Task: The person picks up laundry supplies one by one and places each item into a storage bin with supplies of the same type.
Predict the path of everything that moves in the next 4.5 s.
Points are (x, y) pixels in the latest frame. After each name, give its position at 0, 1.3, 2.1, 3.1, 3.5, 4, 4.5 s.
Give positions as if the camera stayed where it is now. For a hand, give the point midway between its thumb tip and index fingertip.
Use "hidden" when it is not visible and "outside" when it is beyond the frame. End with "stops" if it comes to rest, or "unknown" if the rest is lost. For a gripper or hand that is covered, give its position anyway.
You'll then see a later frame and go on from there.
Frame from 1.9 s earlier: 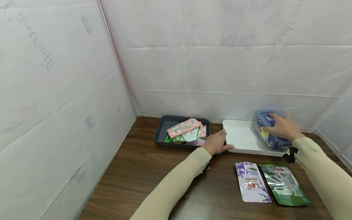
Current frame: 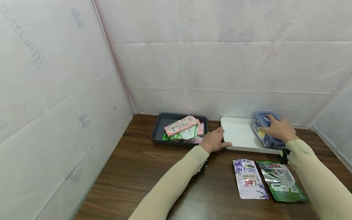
right hand: (261, 122) (261, 121) (261, 119) (265, 129) (269, 136) (270, 146) (269, 152)

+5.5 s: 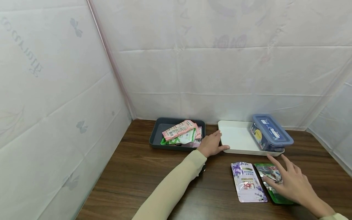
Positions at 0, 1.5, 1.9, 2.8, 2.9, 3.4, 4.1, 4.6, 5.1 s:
right hand: (262, 166) (261, 173) stops

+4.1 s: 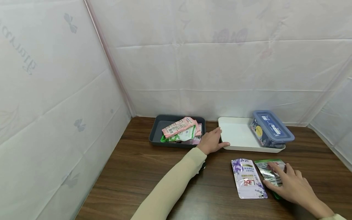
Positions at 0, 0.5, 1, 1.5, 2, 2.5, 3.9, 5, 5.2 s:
green and silver foil pouch: (276, 177) (274, 176) (275, 175) (276, 172) (276, 169) (274, 166) (266, 157) (252, 143) (249, 140)
right hand: (263, 172) (262, 172) (263, 172) (264, 168) (264, 167) (262, 163) (254, 153) (243, 142) (240, 139)

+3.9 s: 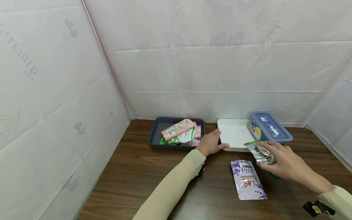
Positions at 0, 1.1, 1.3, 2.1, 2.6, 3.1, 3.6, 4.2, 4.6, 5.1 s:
green and silver foil pouch: (265, 157) (251, 144) (248, 141) (244, 135) (241, 133) (240, 132) (239, 131) (238, 133) (237, 134) (235, 135)
right hand: (253, 153) (241, 143) (239, 140) (236, 136) (233, 132) (233, 131) (231, 131) (230, 133) stops

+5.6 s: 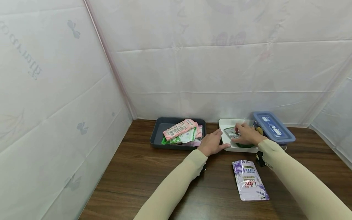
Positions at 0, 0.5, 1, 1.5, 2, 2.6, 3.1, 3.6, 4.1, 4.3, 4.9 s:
right hand: (230, 137) (230, 138) (229, 138) (228, 138) (229, 137) (230, 135) (231, 137) (232, 141) (234, 147) (234, 148) (236, 152)

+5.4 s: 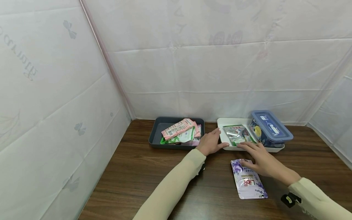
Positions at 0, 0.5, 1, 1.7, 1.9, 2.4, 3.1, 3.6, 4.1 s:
right hand: (235, 154) (235, 157) (235, 159) (234, 163) (234, 163) (234, 164) stops

